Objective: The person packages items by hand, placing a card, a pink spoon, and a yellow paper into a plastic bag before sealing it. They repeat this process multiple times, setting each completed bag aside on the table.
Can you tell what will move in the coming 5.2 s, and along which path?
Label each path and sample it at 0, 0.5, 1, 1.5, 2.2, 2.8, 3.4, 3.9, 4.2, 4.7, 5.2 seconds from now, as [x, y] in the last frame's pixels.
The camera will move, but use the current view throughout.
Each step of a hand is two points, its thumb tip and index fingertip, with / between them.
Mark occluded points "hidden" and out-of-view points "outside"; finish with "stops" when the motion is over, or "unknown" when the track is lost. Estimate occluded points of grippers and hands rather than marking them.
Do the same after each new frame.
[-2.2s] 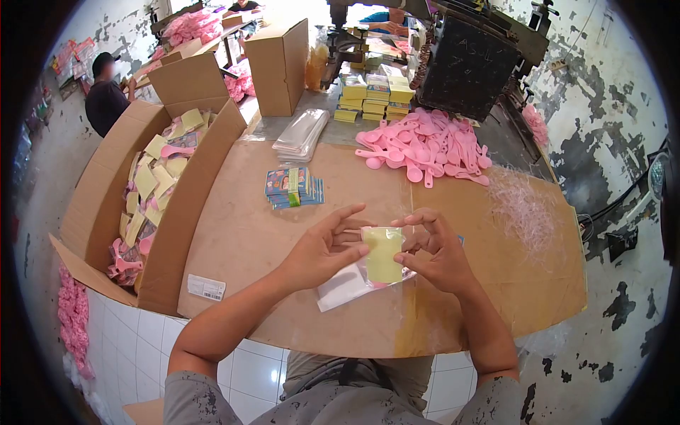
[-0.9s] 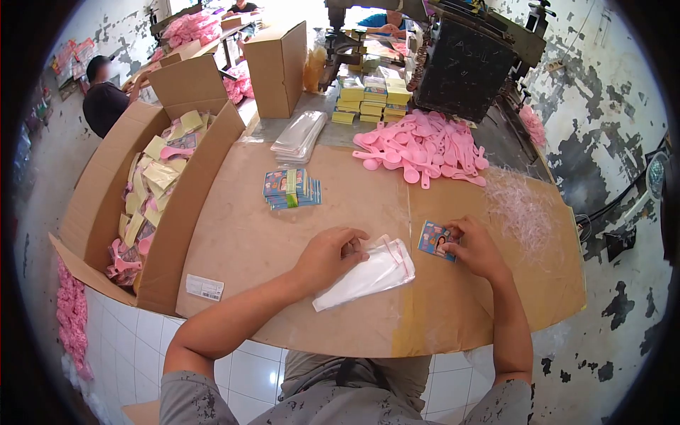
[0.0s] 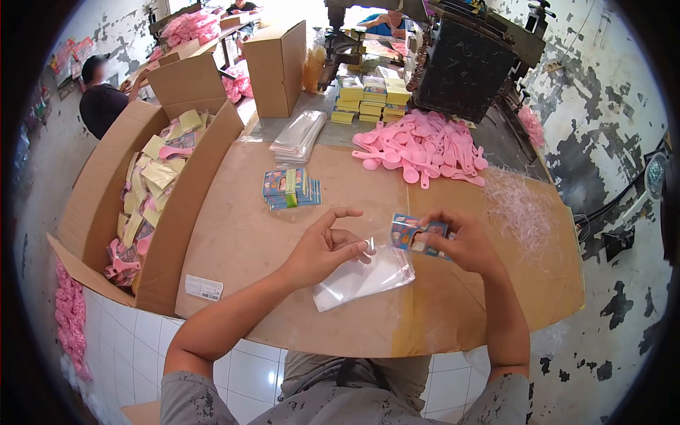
blue picture card with yellow back: [419, 235] [406, 243] [396, 258] [376, 254] [350, 277] [353, 280] [354, 283] [338, 294] [358, 288] [367, 285] [351, 303]
clear plastic bag: [356, 266] [353, 275] [362, 275] [362, 274] [340, 282] [353, 280] [354, 283] [351, 284] [362, 280] [366, 276] [354, 293]
pink plastic spoon: hidden hidden hidden hidden hidden hidden [387, 231] [351, 287] [364, 283] [366, 271] [366, 267]
small bunch of pink spoons: hidden hidden hidden hidden [390, 173] [385, 200] stops
left hand: [364, 247]/[361, 216] [367, 259]/[370, 237] [372, 267]/[374, 236] [372, 264]/[375, 230] [363, 263]/[369, 236] [366, 262]/[374, 243] [368, 260]/[377, 247] [366, 261]/[377, 245] [366, 260]/[377, 238] [367, 264]/[381, 236] [362, 270]/[369, 238]
right hand: [424, 241]/[423, 220] [412, 244]/[408, 223] [408, 256]/[398, 239] [396, 249]/[391, 236] [392, 185]/[385, 169] [396, 216]/[390, 202] [388, 234]/[399, 191] [382, 255]/[368, 228] [379, 264]/[369, 246] [389, 237]/[385, 215] [373, 252]/[372, 233]

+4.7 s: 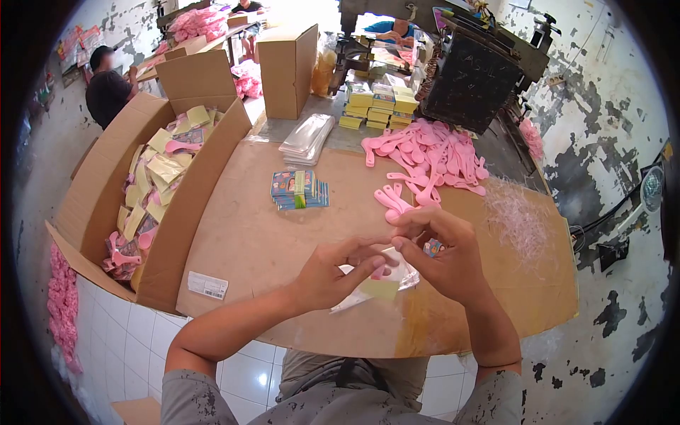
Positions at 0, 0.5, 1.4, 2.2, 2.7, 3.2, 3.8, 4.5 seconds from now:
blue picture card with yellow back: [379, 285] [361, 303] [375, 287] [383, 284] [383, 287] [383, 268] hidden hidden
clear plastic bag: [379, 276] [364, 293] [375, 278] [383, 277] [383, 280] [383, 261] hidden hidden
pink plastic spoon: [379, 271] [377, 268] [374, 263] [377, 262] [380, 262] [378, 245] hidden hidden
blue picture card with yellow back: [433, 249] [433, 249] [433, 249] [433, 249] [433, 249] [433, 249] [443, 246] [417, 265]
left hand: [380, 265]/[393, 239] [372, 271]/[380, 240] [374, 246]/[382, 235] [368, 259]/[378, 248] [372, 260]/[381, 252] [371, 251]/[377, 232] [353, 229]/[351, 213] [361, 252]/[362, 248]
right hand: [402, 239]/[400, 218] [384, 254]/[385, 235] [507, 224]/[509, 206] [403, 255]/[396, 250] [403, 258]/[398, 251] [399, 263]/[393, 251] [446, 254]/[447, 236] [419, 263]/[416, 257]

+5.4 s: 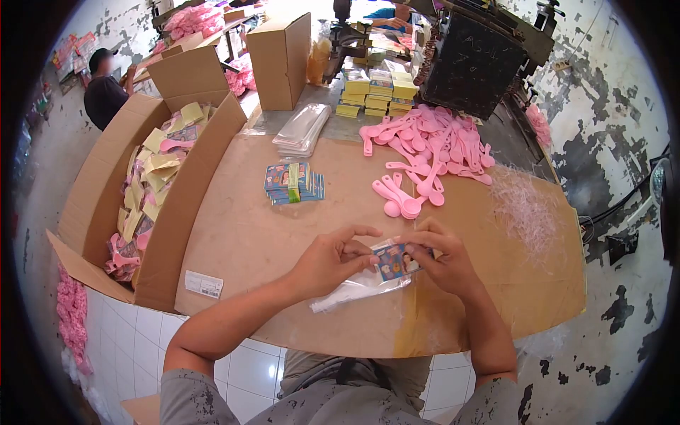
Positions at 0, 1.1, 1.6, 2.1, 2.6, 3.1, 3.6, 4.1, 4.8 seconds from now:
blue picture card with yellow back: [396, 260] [355, 273] [356, 271] [360, 286] [352, 296] [373, 281] [359, 301] [364, 295] [377, 271]
clear plastic bag: [356, 278] [348, 280] [351, 277] [361, 286] [358, 285] [370, 269] [362, 291] [364, 286] [377, 266]
pink plastic spoon: hidden [403, 195] [401, 222] [395, 231] [353, 291] [373, 264] [370, 291] [366, 315] [378, 290]
left hand: [374, 262]/[377, 234] [367, 251]/[373, 236] [369, 254]/[375, 239] [372, 257]/[379, 248] [372, 265]/[386, 249] [375, 274]/[390, 243] [366, 270]/[376, 241] [365, 261]/[376, 227] [365, 249]/[373, 226]
right hand: [411, 250]/[406, 236] [401, 194]/[402, 185] [400, 226]/[401, 197] [397, 228]/[408, 190] [393, 259]/[384, 250] [395, 247]/[396, 233] [381, 246]/[379, 239] [531, 226]/[532, 209] [393, 257]/[386, 237]

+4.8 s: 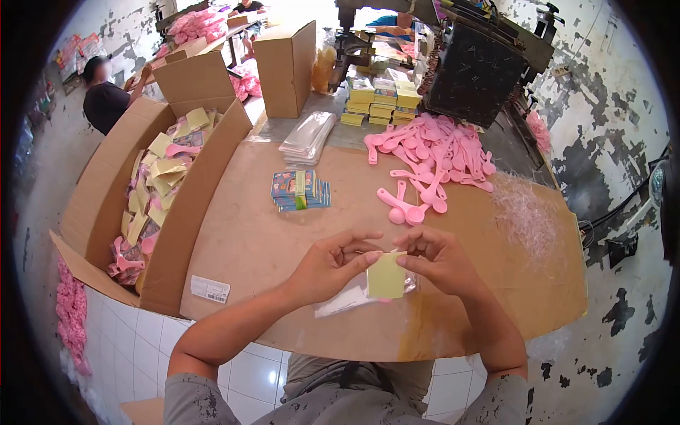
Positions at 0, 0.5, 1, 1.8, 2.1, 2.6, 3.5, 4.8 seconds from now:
blue picture card with yellow back: [386, 275] [389, 278] [387, 278] [379, 254] [140, 166] hidden hidden hidden
clear plastic bag: [386, 271] [390, 273] [388, 275] [377, 250] [139, 159] hidden hidden hidden
left hand: [373, 255]/[380, 232] [373, 257]/[384, 247] [371, 259]/[381, 251] [360, 248]/[363, 237] [205, 176]/[229, 144] [368, 272]/[368, 257] [368, 272]/[369, 258] [283, 190]/[279, 176]
right hand: [399, 262]/[393, 243] [409, 255]/[403, 247] [410, 260]/[401, 253] [414, 254]/[409, 235] [435, 236]/[436, 219] [429, 249]/[428, 234] [372, 233]/[365, 222] [321, 190]/[322, 170]

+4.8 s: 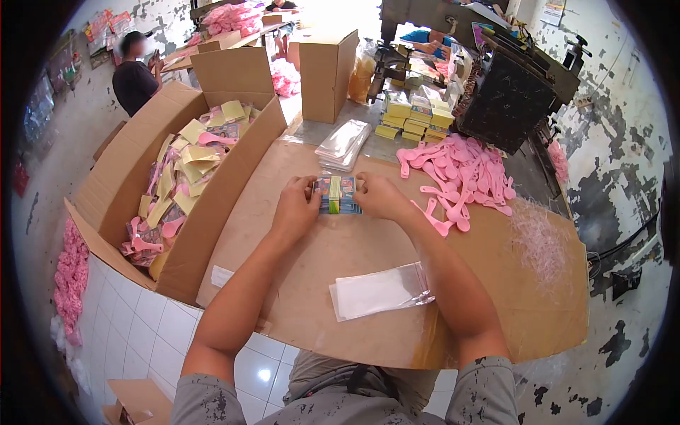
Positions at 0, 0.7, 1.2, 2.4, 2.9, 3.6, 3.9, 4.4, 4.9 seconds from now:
stack of blue picture cards: [338, 195] [342, 201] [340, 204] [380, 223] [403, 218] [466, 260] stops
green paper band: [335, 194] [338, 198] [336, 202] [361, 233] [350, 236] [347, 233] [349, 222] [391, 271] [409, 280]
left hand: [318, 193]/[315, 179] [336, 216]/[335, 179] [339, 227]/[339, 183] [374, 241]/[368, 187] [369, 243]/[366, 193] [357, 250]/[362, 203] [342, 241]/[350, 209] [391, 282]/[400, 256] [402, 289]/[414, 270]
right hand: [355, 197]/[357, 178] [353, 220]/[350, 182] [352, 226]/[353, 194] [393, 239]/[388, 214] [409, 228]/[412, 214] [479, 255]/[483, 233] [466, 255]/[471, 226] [409, 289]/[403, 262] [418, 283]/[426, 274]

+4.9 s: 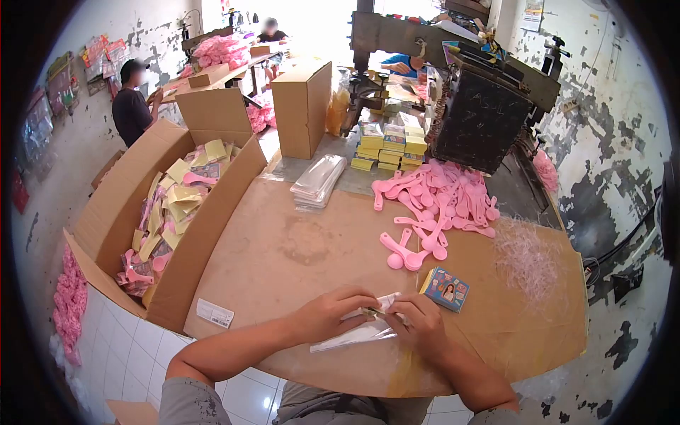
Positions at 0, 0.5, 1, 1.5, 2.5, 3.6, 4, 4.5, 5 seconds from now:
left hand: [369, 322]/[378, 304] [360, 313]/[371, 305] [359, 314]/[370, 304] [358, 311]/[369, 303] [366, 318]/[372, 309] [370, 326]/[377, 313] stops

